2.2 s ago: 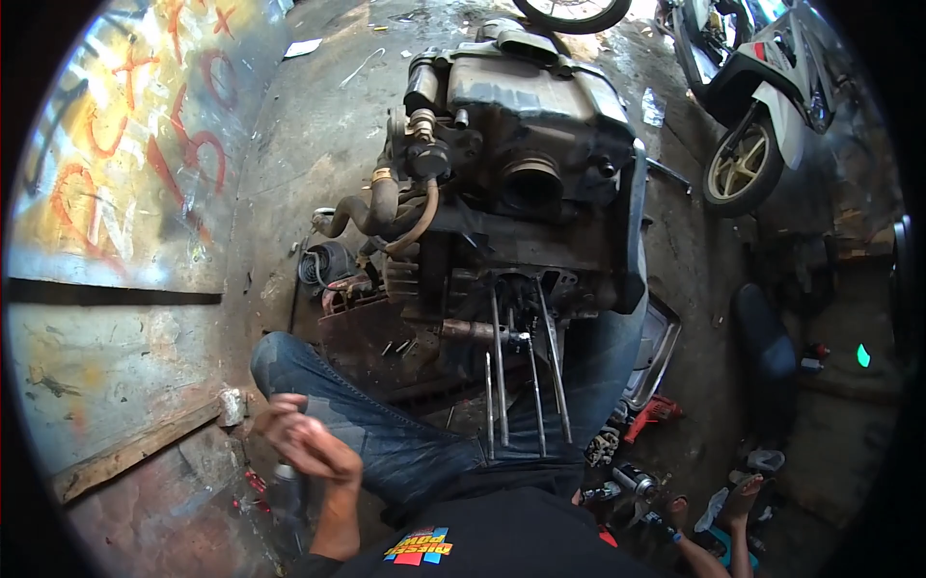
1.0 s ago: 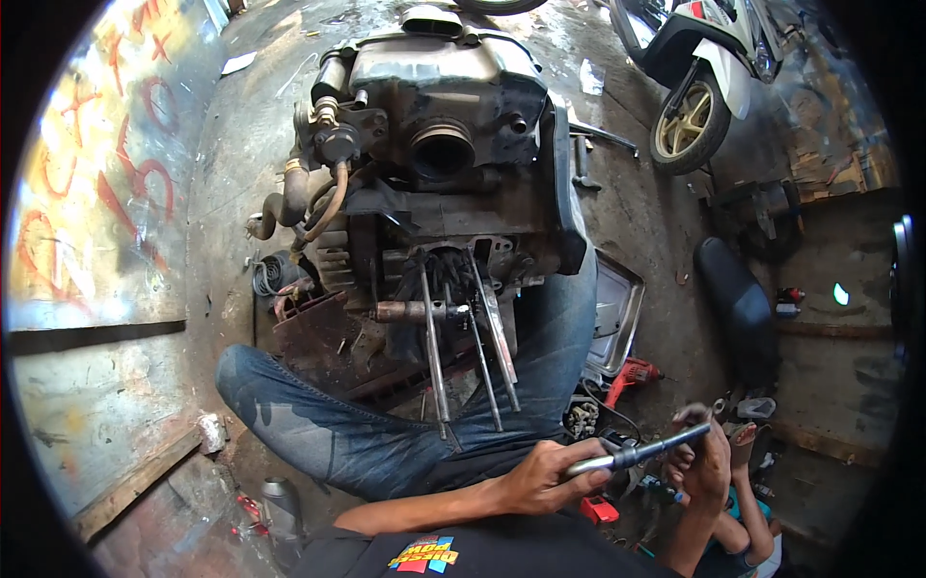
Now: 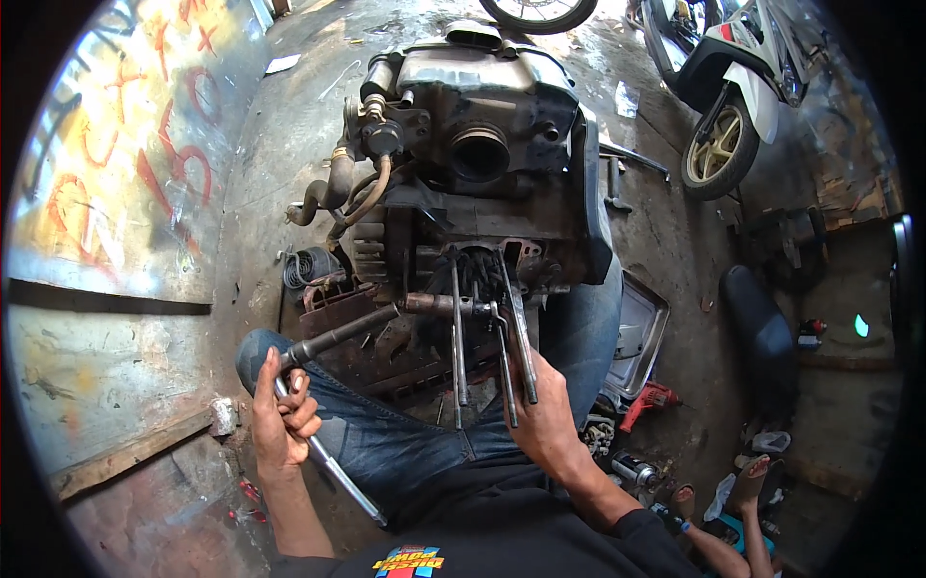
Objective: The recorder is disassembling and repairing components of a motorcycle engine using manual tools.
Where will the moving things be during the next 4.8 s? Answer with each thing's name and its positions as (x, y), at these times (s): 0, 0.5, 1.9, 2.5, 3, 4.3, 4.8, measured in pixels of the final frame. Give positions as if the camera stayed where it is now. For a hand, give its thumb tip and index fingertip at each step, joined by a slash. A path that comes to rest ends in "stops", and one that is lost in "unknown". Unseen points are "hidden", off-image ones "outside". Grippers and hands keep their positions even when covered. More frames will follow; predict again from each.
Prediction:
L-shaped socket wrench with dark extension: (297, 354) (278, 328) (293, 286) (307, 286) (309, 291) (291, 305) (297, 298)
left hand: (264, 350)/(289, 387) (252, 319)/(274, 358) (287, 269)/(274, 290) (297, 271)/(297, 289) (301, 281)/(311, 296) (279, 290)/(272, 313) (299, 281)/(275, 317)
right hand: (511, 377)/(504, 337) (502, 378)/(502, 352) (502, 372)/(501, 344) (506, 356)/(508, 325) (511, 363)/(515, 327) (501, 360)/(503, 320) (508, 374)/(505, 338)

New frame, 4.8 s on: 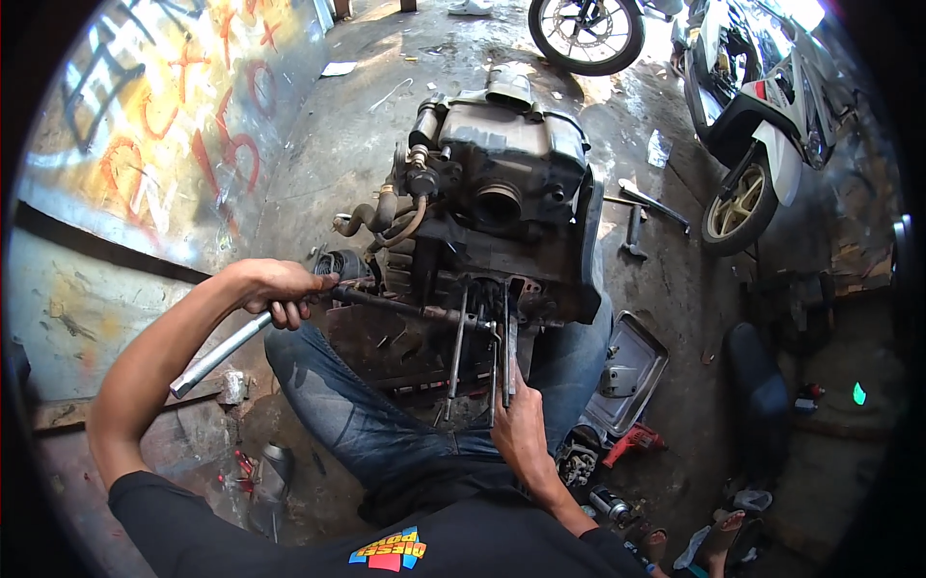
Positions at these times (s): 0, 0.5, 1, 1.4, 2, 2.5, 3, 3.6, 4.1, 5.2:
L-shaped socket wrench with dark extension: (333, 292) (337, 288) (342, 289) (346, 287) (352, 281) (352, 279) (353, 282) (350, 285) (364, 286) (347, 289)
slim metal ring spanner: (499, 367) (501, 361) (500, 362) (500, 362) (505, 355) (506, 347) (506, 349) (511, 342) (517, 343) (508, 362)
left hand: (336, 278)/(311, 304) (343, 269)/(326, 292) (350, 273)/(319, 299) (348, 270)/(316, 289) (353, 263)/(326, 284) (351, 262)/(321, 278) (355, 267)/(336, 277) (352, 268)/(324, 285) (357, 269)/(332, 284) (348, 263)/(343, 289)
right hand: (500, 387)/(504, 356) (505, 362)/(500, 365) (509, 352)/(502, 383) (512, 350)/(503, 387) (526, 351)/(500, 385) (509, 357)/(503, 390) (516, 338)/(510, 377) (496, 366)/(496, 362) (507, 355)/(510, 367) (499, 384)/(498, 383)

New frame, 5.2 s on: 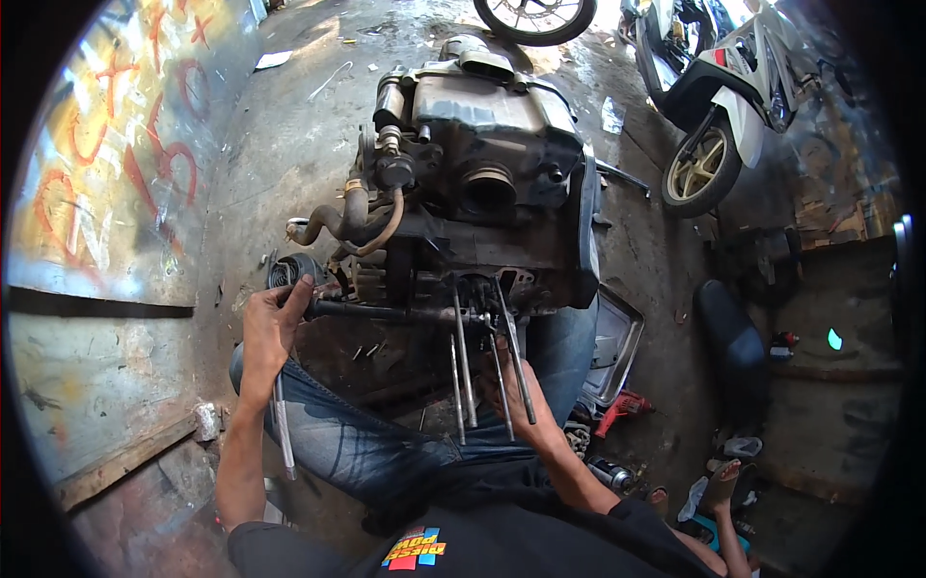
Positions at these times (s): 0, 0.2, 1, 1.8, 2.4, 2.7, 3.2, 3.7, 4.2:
L-shaped socket wrench with dark extension: (313, 308) (309, 310) (292, 318) (305, 310) (300, 311) (307, 308) (306, 315) (307, 311) (316, 306)
slim metal ring spanner: (495, 357) (489, 360) (493, 384) (495, 380) (499, 367) (496, 365) (493, 355) (493, 352) (497, 342)
left hand: (309, 278)/(307, 307) (304, 283)/(304, 311) (292, 290)/(276, 329) (321, 285)/(285, 323) (305, 291)/(283, 326) (306, 285)/(275, 323) (303, 294)/(280, 331) (299, 298)/(276, 310) (305, 286)/(294, 302)
right hand: (490, 382)/(488, 380) (489, 374)/(486, 378) (486, 397)/(486, 399) (494, 411)/(485, 388) (497, 400)/(489, 389) (492, 394)/(486, 382) (486, 385)/(481, 368) (492, 383)/(487, 356) (493, 374)/(491, 349)

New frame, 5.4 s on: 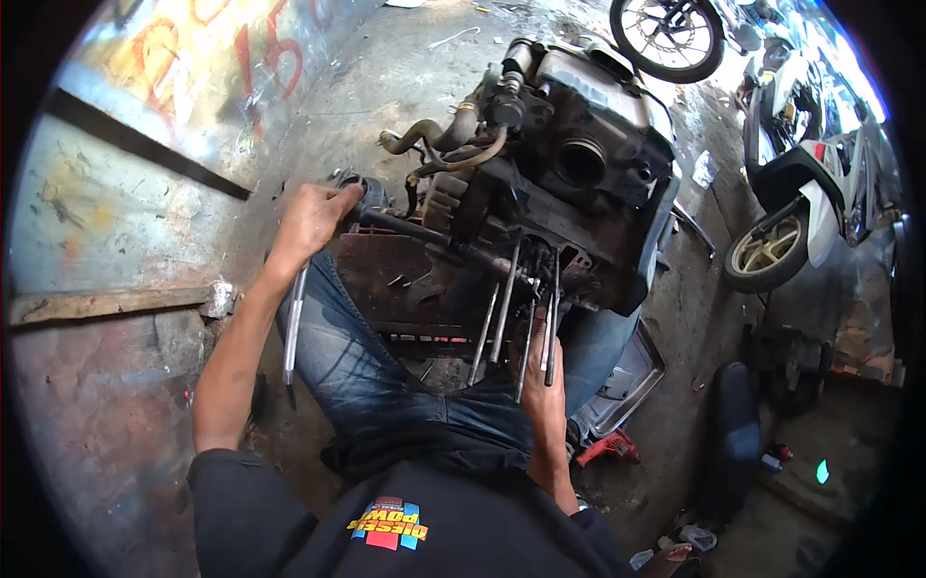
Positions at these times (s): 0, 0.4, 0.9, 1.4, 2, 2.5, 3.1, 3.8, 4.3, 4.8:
L-shaped socket wrench with dark extension: (360, 214) (370, 203) (372, 214) (381, 201) (380, 218) (388, 211) (396, 213) (395, 219) (389, 224) (364, 199)
slim metal ring spanner: (535, 318) (537, 318) (536, 318) (535, 320) (537, 314) (540, 320) (544, 314) (559, 313) (545, 324) (537, 320)
left hand: (358, 189)/(342, 209) (374, 181)/(346, 208) (378, 198)/(357, 221) (384, 178)/(355, 195) (376, 190)/(345, 202) (379, 186)/(359, 197) (374, 194)/(357, 199) (384, 187)/(378, 207) (388, 198)/(376, 222) (368, 170)/(345, 198)
right hand: (521, 350)/(522, 337) (525, 344)/(530, 325) (521, 348)/(520, 341) (517, 346)/(533, 311) (514, 336)/(530, 303) (534, 317)/(534, 342) (535, 340)/(533, 331) (549, 361)/(545, 329) (538, 352)/(535, 340) (531, 356)/(525, 334)

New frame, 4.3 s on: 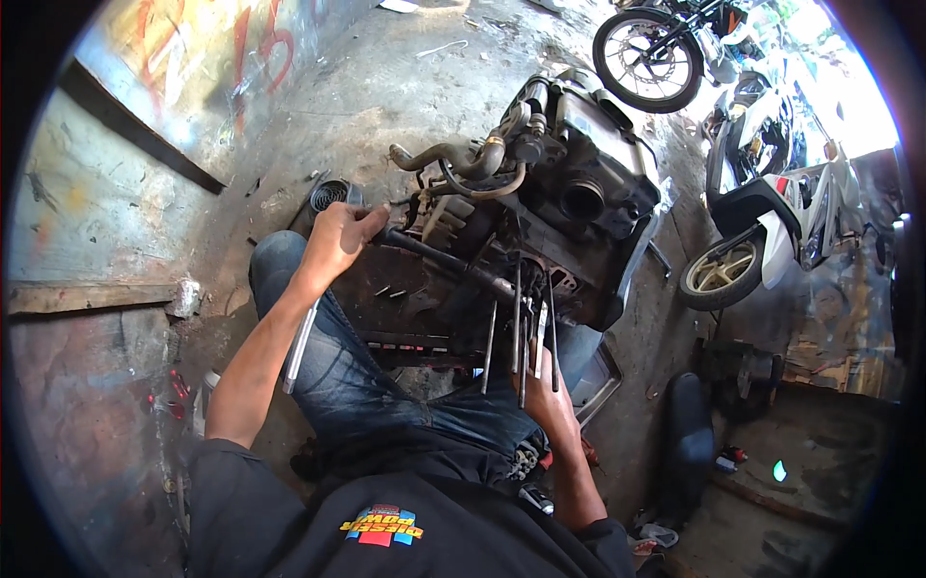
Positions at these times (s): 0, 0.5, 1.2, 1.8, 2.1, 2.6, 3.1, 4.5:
L-shaped socket wrench with dark extension: (385, 234) (366, 208) (371, 222) (378, 228) (377, 232) (378, 235) (387, 213) (386, 216)
left hand: (388, 209)/(370, 231) (374, 179)/(346, 205) (387, 199)/(351, 225) (379, 227)/(356, 227) (379, 212)/(347, 213) (344, 267)/(316, 265) (319, 244)/(293, 260) (352, 204)/(365, 230)
right hand: (524, 362)/(521, 351) (514, 366)/(509, 345) (516, 364)/(510, 343) (516, 363)/(511, 349) (512, 369)/(508, 343) (513, 369)/(512, 350) (510, 376)/(507, 348) (518, 365)/(519, 347)

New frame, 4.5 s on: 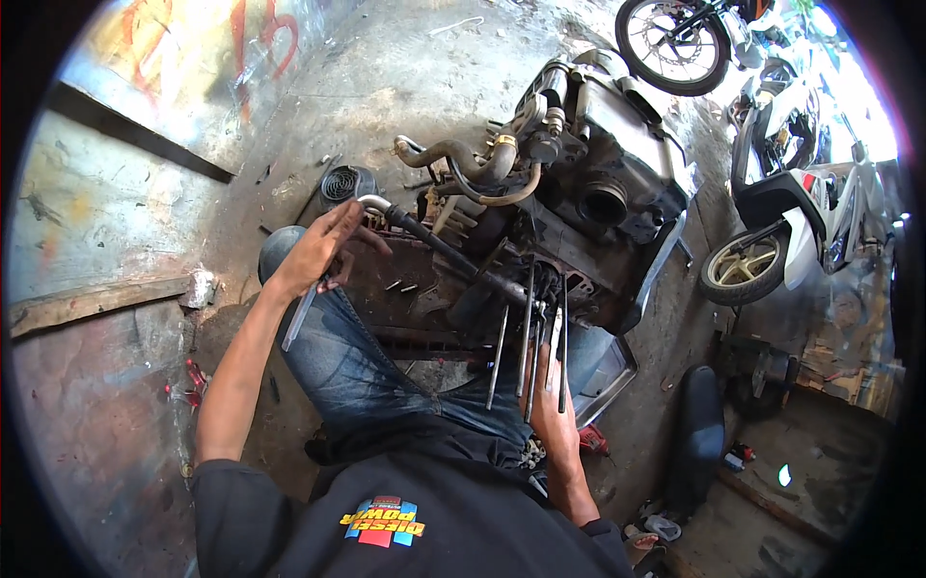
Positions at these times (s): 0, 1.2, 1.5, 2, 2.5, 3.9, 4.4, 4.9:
L-shaped socket wrench with dark extension: (394, 214) (377, 229) (384, 227) (375, 233) (381, 223) (377, 236) stops
left hand: (357, 204)/(373, 228) (360, 228)/(332, 244) (371, 249)/(339, 243) (334, 234)/(337, 258) (336, 221)/(338, 244) (352, 240)/(328, 261) (357, 254)/(329, 266) (360, 251)/(330, 255)
right hand: (529, 367)/(531, 350) (527, 374)/(525, 354) (528, 373)/(529, 352) (529, 375)/(530, 354) (529, 370)/(526, 355) (528, 362)/(526, 346) (514, 342)/(528, 327) (515, 347)/(521, 333)

